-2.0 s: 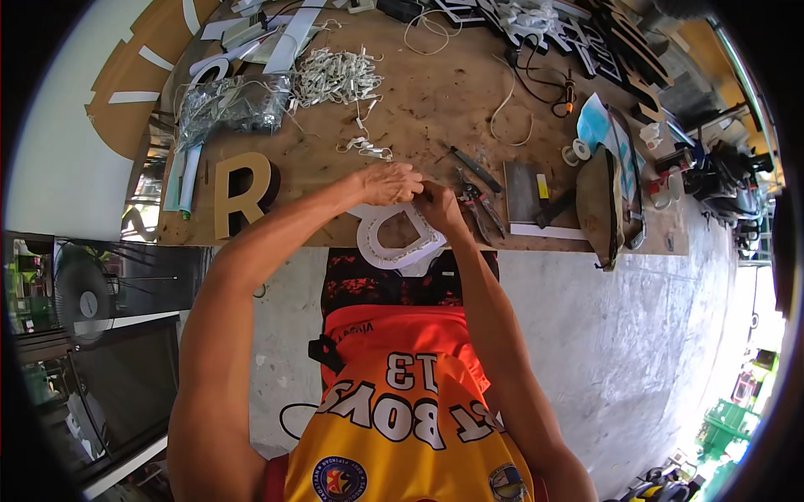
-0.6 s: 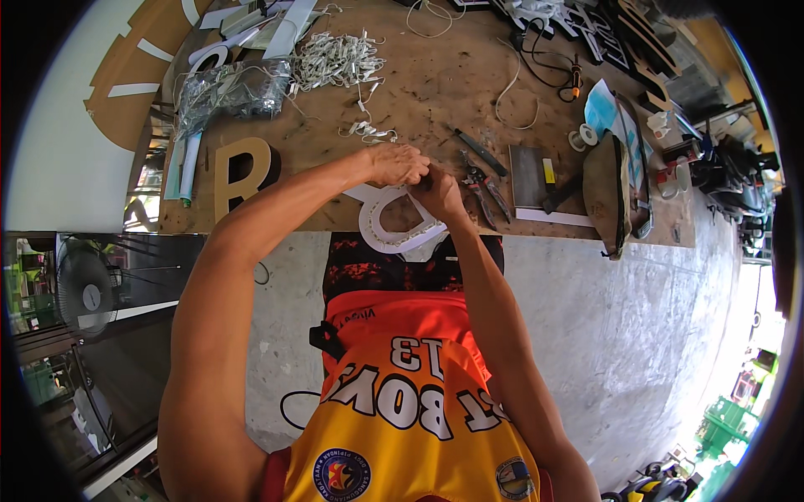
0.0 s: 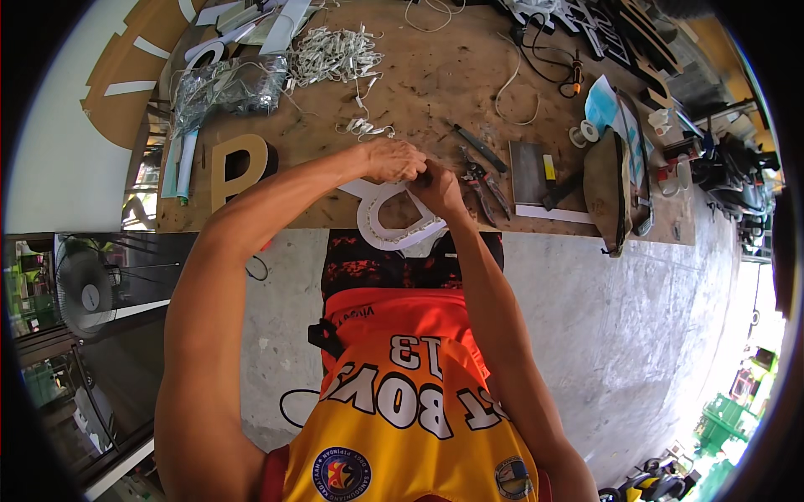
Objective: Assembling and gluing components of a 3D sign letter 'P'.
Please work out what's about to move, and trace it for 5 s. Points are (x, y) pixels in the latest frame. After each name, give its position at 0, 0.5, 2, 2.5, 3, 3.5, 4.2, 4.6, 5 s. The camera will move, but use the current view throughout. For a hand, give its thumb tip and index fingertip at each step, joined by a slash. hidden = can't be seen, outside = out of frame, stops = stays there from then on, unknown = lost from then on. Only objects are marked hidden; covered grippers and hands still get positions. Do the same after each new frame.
string of white LED modules: (369, 131) (370, 131) (350, 141) (339, 143) (340, 161) (338, 168) stops
left hand: (409, 177)/(405, 173) (408, 179)/(404, 174) (379, 171)/(381, 168) (371, 162)/(368, 161) (367, 190)/(363, 189) (370, 190)/(364, 192) (377, 193)/(373, 196) stops
right hand: (410, 182)/(416, 169) (409, 181)/(415, 166) (398, 170)/(398, 167) (397, 186)/(396, 178) (397, 192)/(392, 184) stops

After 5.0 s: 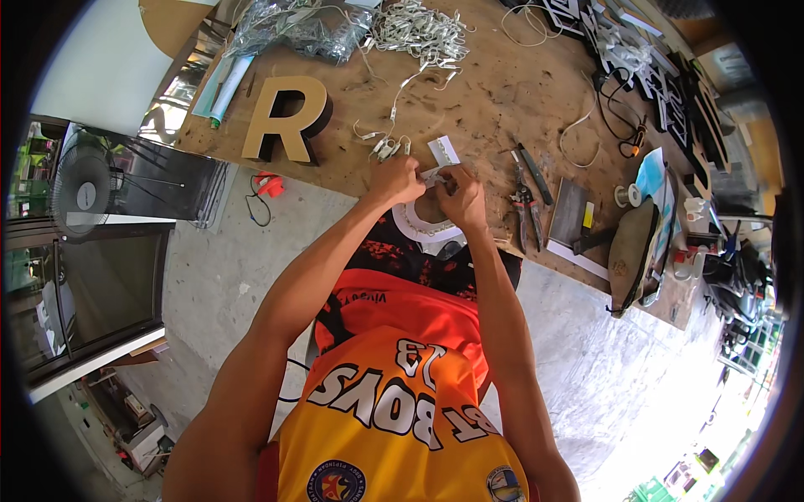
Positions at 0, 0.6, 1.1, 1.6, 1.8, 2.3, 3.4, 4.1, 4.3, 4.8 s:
white letter R backing plate: (427, 193) (429, 193) (433, 181) (430, 183) (434, 185) (435, 184) (466, 181) stops
string of white LED modules: (389, 148) (389, 146) (388, 138) (390, 139) (390, 139) (392, 139) (406, 143) (406, 167) (424, 179) (404, 180)
left hand: (418, 180)/(411, 179) (395, 187)/(399, 181) (401, 203)/(402, 189) (411, 203)/(407, 195) (414, 204)/(410, 197) (420, 196)/(413, 193) (434, 195)/(452, 177) (424, 203)/(420, 199) (431, 207)/(429, 204) (429, 217)/(426, 214)
right hand: (436, 184)/(441, 175) (433, 181)/(444, 174) (429, 197)/(430, 188) (423, 193)/(422, 185) (426, 195)/(424, 186) (433, 192)/(431, 183) (464, 213)/(469, 205) (459, 216)/(467, 214) (441, 213)/(437, 220) (444, 210)/(434, 212)

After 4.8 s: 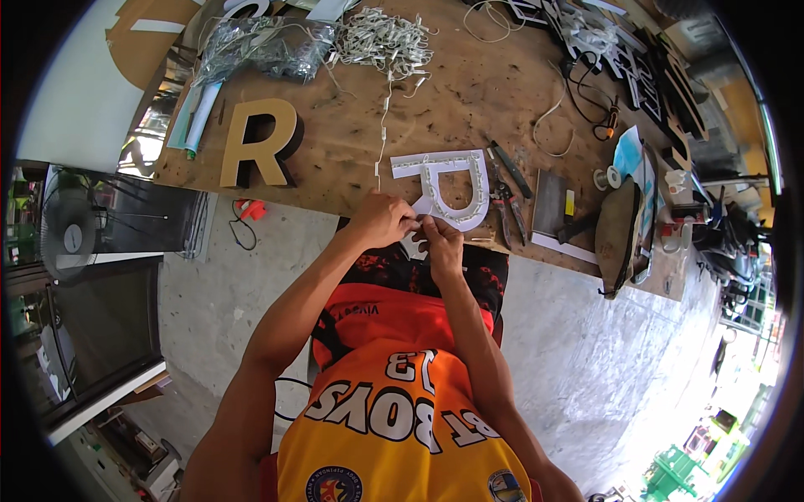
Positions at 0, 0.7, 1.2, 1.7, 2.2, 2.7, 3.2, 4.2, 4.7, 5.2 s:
string of white LED modules: (382, 191) (383, 193) (389, 189) (390, 185) (390, 180) (388, 179) (384, 195) (378, 196) (336, 171) (382, 159)
left hand: (411, 225)/(407, 222) (408, 210)/(406, 204) (422, 213)/(414, 211) (419, 212)/(415, 210) (415, 210)/(413, 209) (418, 208)/(412, 208) (410, 218)/(407, 217) (401, 223)/(404, 206) (323, 154)/(324, 145) (374, 171)/(392, 163)
right hand: (425, 216)/(415, 219) (443, 233)/(445, 220) (443, 201)/(441, 192) (443, 203)/(440, 193) (444, 203)/(440, 191) (432, 202)/(438, 191) (432, 203)/(438, 192) (425, 200)/(438, 188) (429, 201)/(445, 191) (434, 197)/(442, 186)

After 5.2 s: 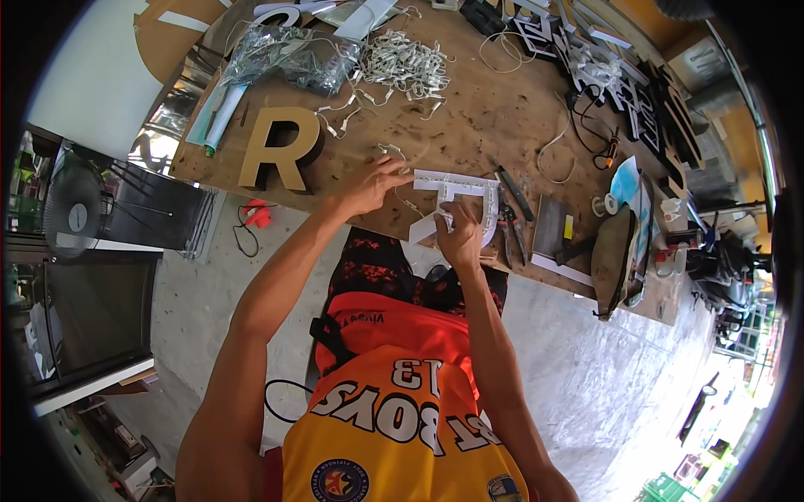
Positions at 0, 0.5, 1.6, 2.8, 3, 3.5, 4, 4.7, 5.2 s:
white letter R backing plate: (454, 203) (451, 204) (449, 203) (461, 188) (451, 209) stops
string of white LED modules: (396, 176) (393, 199) (407, 234) (387, 226) (390, 232) (400, 267) (399, 263) (399, 283) (403, 288)
wire stripper pliers: (510, 230) (510, 230) (510, 230) (510, 230) (510, 230) (519, 241) (438, 283) (434, 286) (433, 288)
left hand: (387, 187)/(405, 181) (386, 192)/(391, 188) (412, 232)/(407, 232) (384, 225)/(383, 219) (389, 223)/(390, 216) (401, 260)/(412, 248) (404, 259)/(419, 242) (412, 283)/(430, 266) (411, 287)/(427, 271)
right hand: (442, 215)/(450, 205) (426, 217)/(425, 209) (434, 220)/(440, 222) (426, 202)/(434, 199) (458, 200)/(471, 198) (523, 258)/(519, 266) (469, 317)/(458, 314) (467, 324)/(446, 316) (462, 331)/(432, 313)

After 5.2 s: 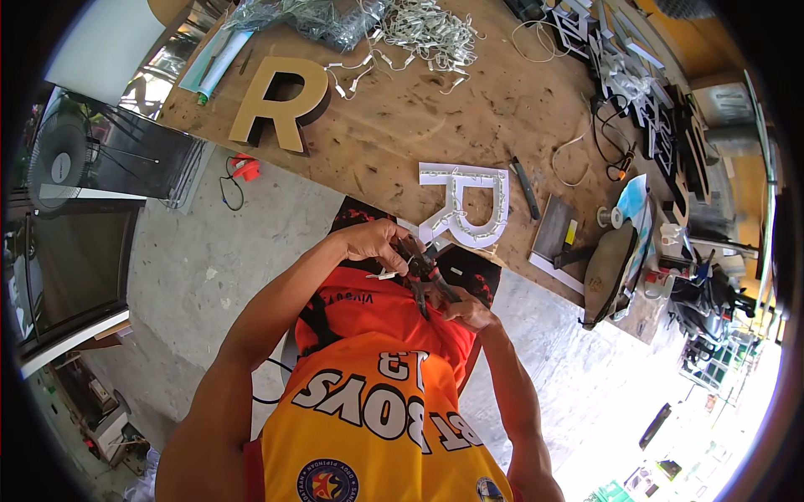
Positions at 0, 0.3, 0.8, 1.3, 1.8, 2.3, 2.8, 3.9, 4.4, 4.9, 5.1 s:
string of white LED modules: (394, 269) (393, 266) (387, 259) (391, 263) (390, 265) (388, 266) (388, 265) (371, 226) (406, 233) (402, 227) (406, 233)
wire stripper pliers: (425, 272) (423, 270) (429, 273) (427, 271) (423, 273) (423, 273) (426, 273) (462, 276) (540, 207) (533, 195) (535, 196)
left hand: (403, 269)/(421, 254) (403, 269)/(421, 251) (398, 264)/(422, 243) (401, 272)/(426, 253) (399, 272)/(422, 254) (397, 273)/(421, 254) (396, 273)/(421, 254) (379, 235)/(414, 215) (404, 243)/(400, 233) (399, 232)/(399, 229) (401, 238)/(399, 240)
right hand: (449, 320)/(420, 296) (447, 319)/(420, 290) (450, 321)/(425, 303) (451, 321)/(425, 303) (446, 320)/(429, 308) (448, 323)/(430, 311) (454, 320)/(424, 301) (473, 328)/(451, 311) (521, 220)/(532, 216) (518, 209)/(532, 202) (445, 252)/(442, 247)

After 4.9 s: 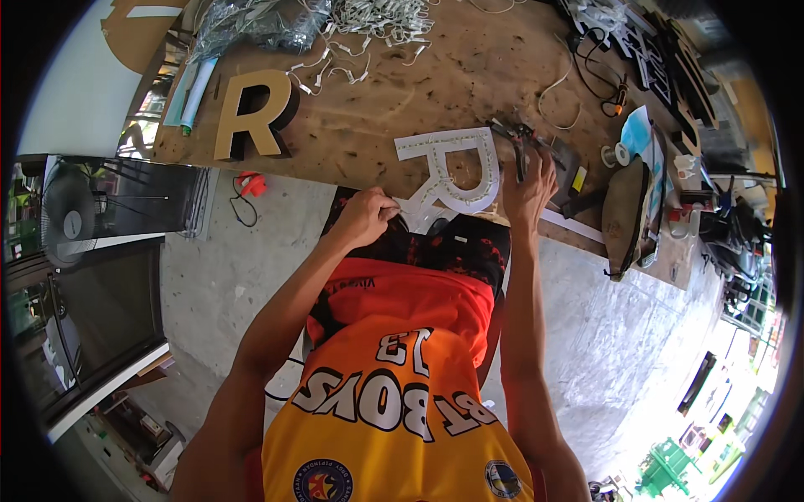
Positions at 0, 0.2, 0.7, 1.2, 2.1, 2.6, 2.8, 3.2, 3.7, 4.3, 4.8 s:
string of white LED modules: (397, 206) (402, 210) (395, 191) (418, 188) (402, 200) (411, 197) (417, 190) (428, 184) stops
left hand: (395, 211)/(395, 208) (397, 217)/(397, 218) (387, 183)/(384, 189) (418, 191)/(413, 185) (406, 190)/(403, 192) (407, 196)/(402, 197) (411, 190)/(401, 188) (422, 193)/(411, 189) stops
right hand: (513, 163)/(526, 154) (444, 222)/(441, 217) (413, 200)/(436, 182) (421, 205)/(436, 180) (425, 185)/(426, 178) (429, 183)/(430, 177) (432, 182)/(437, 169) (441, 192)/(444, 173) (449, 191)/(451, 177) (447, 192)/(451, 176) (438, 188)/(446, 171)

